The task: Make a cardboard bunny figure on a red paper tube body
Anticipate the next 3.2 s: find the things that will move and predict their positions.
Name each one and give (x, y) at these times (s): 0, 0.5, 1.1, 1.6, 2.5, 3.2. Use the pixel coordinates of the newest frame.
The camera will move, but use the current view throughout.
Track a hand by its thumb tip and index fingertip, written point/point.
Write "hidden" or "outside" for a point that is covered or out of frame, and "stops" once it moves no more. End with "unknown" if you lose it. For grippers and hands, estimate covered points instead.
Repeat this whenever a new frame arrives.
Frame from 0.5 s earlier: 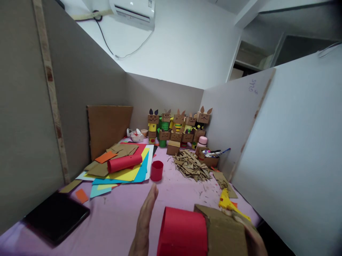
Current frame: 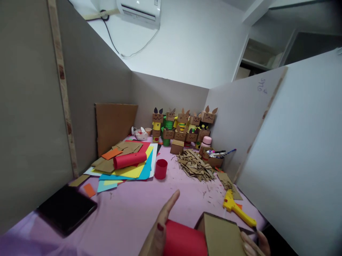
cardboard bunny figure with red tube body: (206, 239) (193, 229) (181, 209) (173, 204) (165, 188) (188, 180)
left hand: (159, 213)/(174, 189) (145, 205)/(149, 187) (178, 225)/(170, 183) (159, 201)/(169, 188) (165, 176)/(176, 179) (161, 186)/(163, 187)

